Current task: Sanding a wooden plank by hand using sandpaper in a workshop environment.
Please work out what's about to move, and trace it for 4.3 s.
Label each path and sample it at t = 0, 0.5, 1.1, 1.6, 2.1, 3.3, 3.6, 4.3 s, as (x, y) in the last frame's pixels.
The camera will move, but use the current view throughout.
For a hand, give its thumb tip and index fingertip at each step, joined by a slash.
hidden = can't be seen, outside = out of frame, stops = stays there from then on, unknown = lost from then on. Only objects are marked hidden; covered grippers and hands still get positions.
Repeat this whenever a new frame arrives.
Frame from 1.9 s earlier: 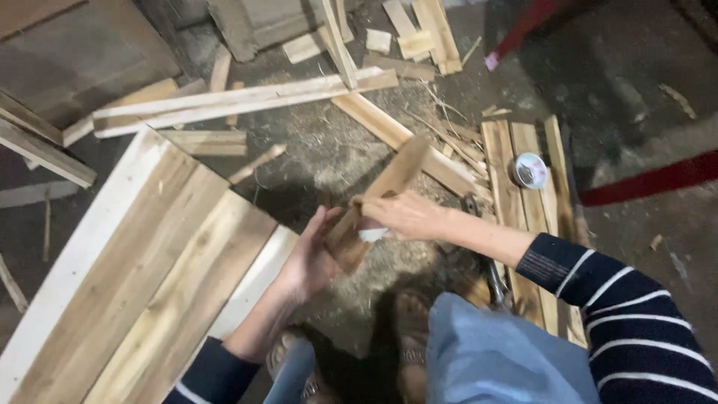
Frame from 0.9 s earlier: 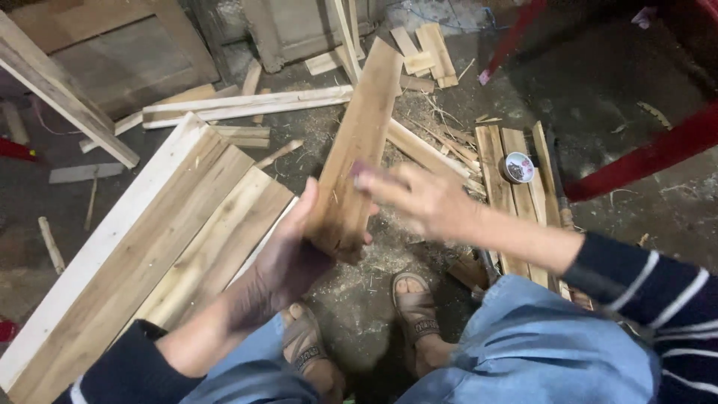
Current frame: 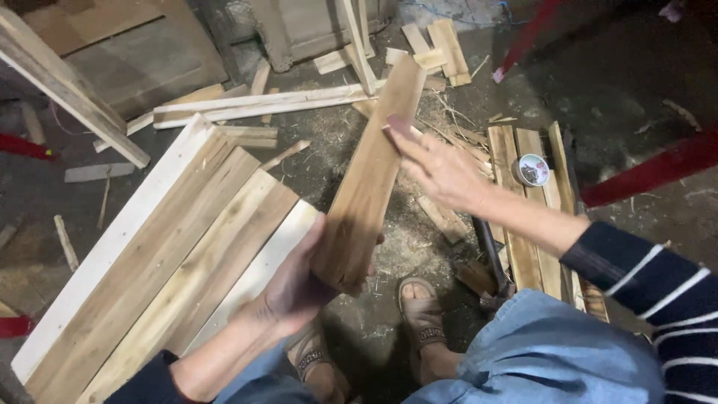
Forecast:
light brown wooden plank: (369, 174) (389, 189) (383, 182) (379, 201) (388, 206) (385, 202) stops
folded maroon sandpaper: (402, 129) (384, 136) (358, 180) (429, 97) (406, 122) (470, 105) (462, 98) (455, 108)
left hand: (320, 204)/(365, 225) (352, 277)/(371, 209) (343, 276)/(366, 226) (339, 293)/(365, 238) (345, 295)/(366, 233) (339, 287)/(361, 237) (341, 289)/(366, 234) (338, 283)/(370, 239)
right hand: (395, 160)/(381, 132) (408, 154)/(379, 140) (383, 188)/(356, 189) (439, 117)/(413, 100) (403, 142)/(385, 117) (489, 93)/(463, 98) (456, 112)/(455, 104) (471, 126)/(445, 109)

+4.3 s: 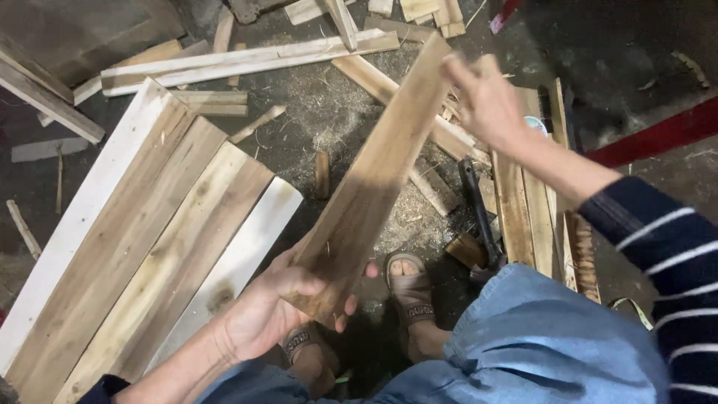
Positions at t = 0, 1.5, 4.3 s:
light brown wooden plank: (374, 180) (376, 178) (366, 164)
folded maroon sandpaper: (454, 63) (438, 93) (390, 127)
right hand: (472, 83)/(442, 65) (423, 124)/(440, 77) (409, 153)/(381, 139)

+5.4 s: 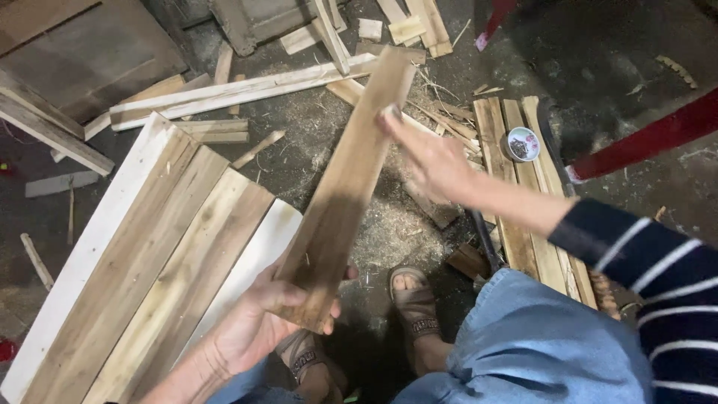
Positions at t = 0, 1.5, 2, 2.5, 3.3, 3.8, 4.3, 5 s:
light brown wooden plank: (347, 185) (323, 140) (328, 151) (347, 180) (358, 190) (363, 201) (358, 200) (356, 203)
folded maroon sandpaper: (389, 118) (317, 261) (325, 264) (335, 182) (356, 170) (369, 153) (448, 88) (442, 93)
left hand: (302, 297)/(333, 242) (275, 224)/(298, 213) (282, 223)/(302, 211) (314, 280)/(337, 225) (318, 292)/(340, 254) (307, 310)/(336, 259) (296, 306)/(327, 250) (298, 305)/(325, 248)
right hand: (395, 144)/(383, 147) (348, 224)/(316, 225) (370, 219)/(322, 239) (351, 199)/(330, 187) (369, 172)/(357, 147) (372, 135)/(379, 144) (450, 69)/(436, 72) (439, 83)/(435, 96)

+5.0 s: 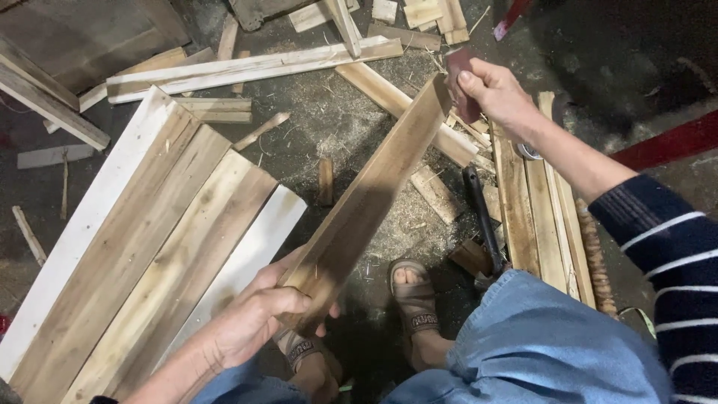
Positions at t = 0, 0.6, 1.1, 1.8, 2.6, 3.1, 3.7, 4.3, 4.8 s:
light brown wooden plank: (368, 200) (375, 214) (375, 213) (365, 210) (372, 211) (365, 206) (360, 212) (349, 239) (411, 182)
folded maroon sandpaper: (462, 84) (453, 81) (437, 91) (424, 116) (437, 108) (375, 172) (354, 215) (394, 237) (448, 187)
left hand: (305, 305)/(334, 245) (310, 314)/(345, 260) (309, 312)/(347, 258) (310, 317)/(342, 248) (306, 318)/(343, 250) (312, 309)/(341, 246) (305, 312)/(334, 257) (257, 363)/(270, 336) (337, 263)/(319, 247)
right hand: (459, 73)/(454, 87) (449, 95)/(451, 97) (445, 100)/(439, 100) (419, 127)/(410, 120) (434, 121)/(425, 120) (395, 175)/(384, 177) (366, 241)/(344, 195) (379, 262)/(397, 252) (420, 209)/(425, 198)

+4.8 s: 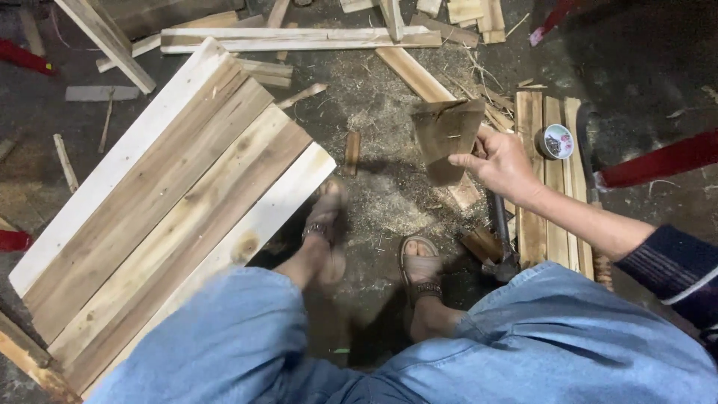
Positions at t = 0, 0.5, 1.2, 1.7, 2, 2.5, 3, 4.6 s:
light brown wooden plank: (447, 139) (440, 162) (368, 181) (365, 160) (377, 159) (375, 160) (378, 157) (385, 149)
folded maroon sandpaper: (480, 147) (476, 170) (396, 167) (380, 137) (381, 152) (377, 164) (368, 167) (375, 162)
left hand: (376, 188)/(355, 183) (356, 183)/(349, 179) (361, 219)/(367, 164) (372, 179)/(367, 174) (370, 183)/(372, 172) (367, 182)/(374, 166) (359, 180)/(372, 167) (363, 171)/(376, 158)
right hand: (451, 165)/(457, 156) (452, 181)/(452, 148) (411, 171)/(392, 165) (386, 149)/(376, 128) (389, 172)/(376, 149) (385, 183)/(372, 162) (384, 184)/(367, 160) (384, 182)/(372, 153)

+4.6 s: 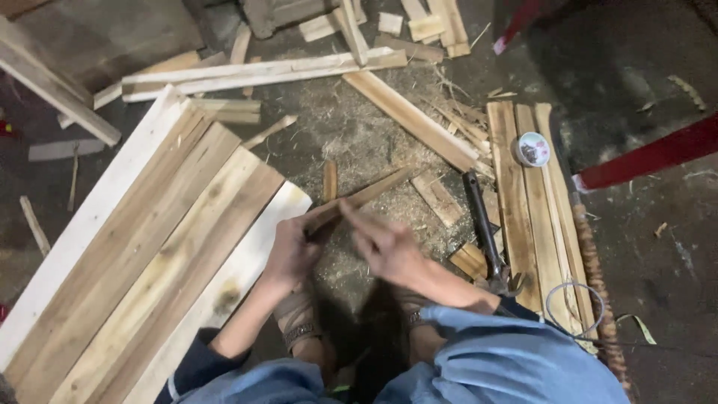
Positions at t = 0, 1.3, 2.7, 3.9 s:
folded maroon sandpaper: (347, 210) (338, 211) (417, 188) (370, 212)
left hand: (334, 226)/(346, 211) (328, 235)/(341, 220) (318, 215)/(323, 207) (347, 220)/(338, 203)
right hand: (359, 228)/(342, 202) (352, 230)/(334, 210) (420, 188)/(423, 174) (360, 232)/(366, 219)

